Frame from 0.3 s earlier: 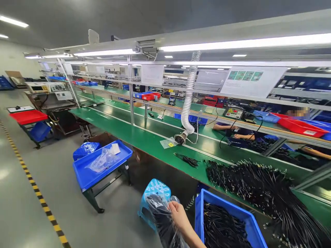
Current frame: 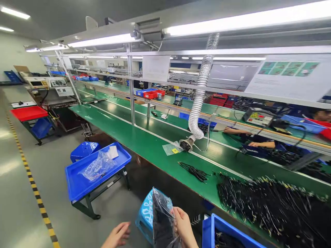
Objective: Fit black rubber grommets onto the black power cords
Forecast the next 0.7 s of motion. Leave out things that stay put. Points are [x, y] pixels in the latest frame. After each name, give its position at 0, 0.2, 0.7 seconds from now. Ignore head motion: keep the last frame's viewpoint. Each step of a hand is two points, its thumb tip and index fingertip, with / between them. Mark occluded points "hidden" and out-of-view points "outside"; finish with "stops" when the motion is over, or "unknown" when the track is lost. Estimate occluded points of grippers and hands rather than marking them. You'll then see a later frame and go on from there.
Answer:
clear plastic bag of black grommets: [164, 222] [170, 194] [154, 143]
left hand: [130, 223]/[131, 226] [159, 192]/[164, 194] unknown
right hand: [170, 205]/[170, 214] [167, 179]/[167, 187] [149, 143]/[148, 145]

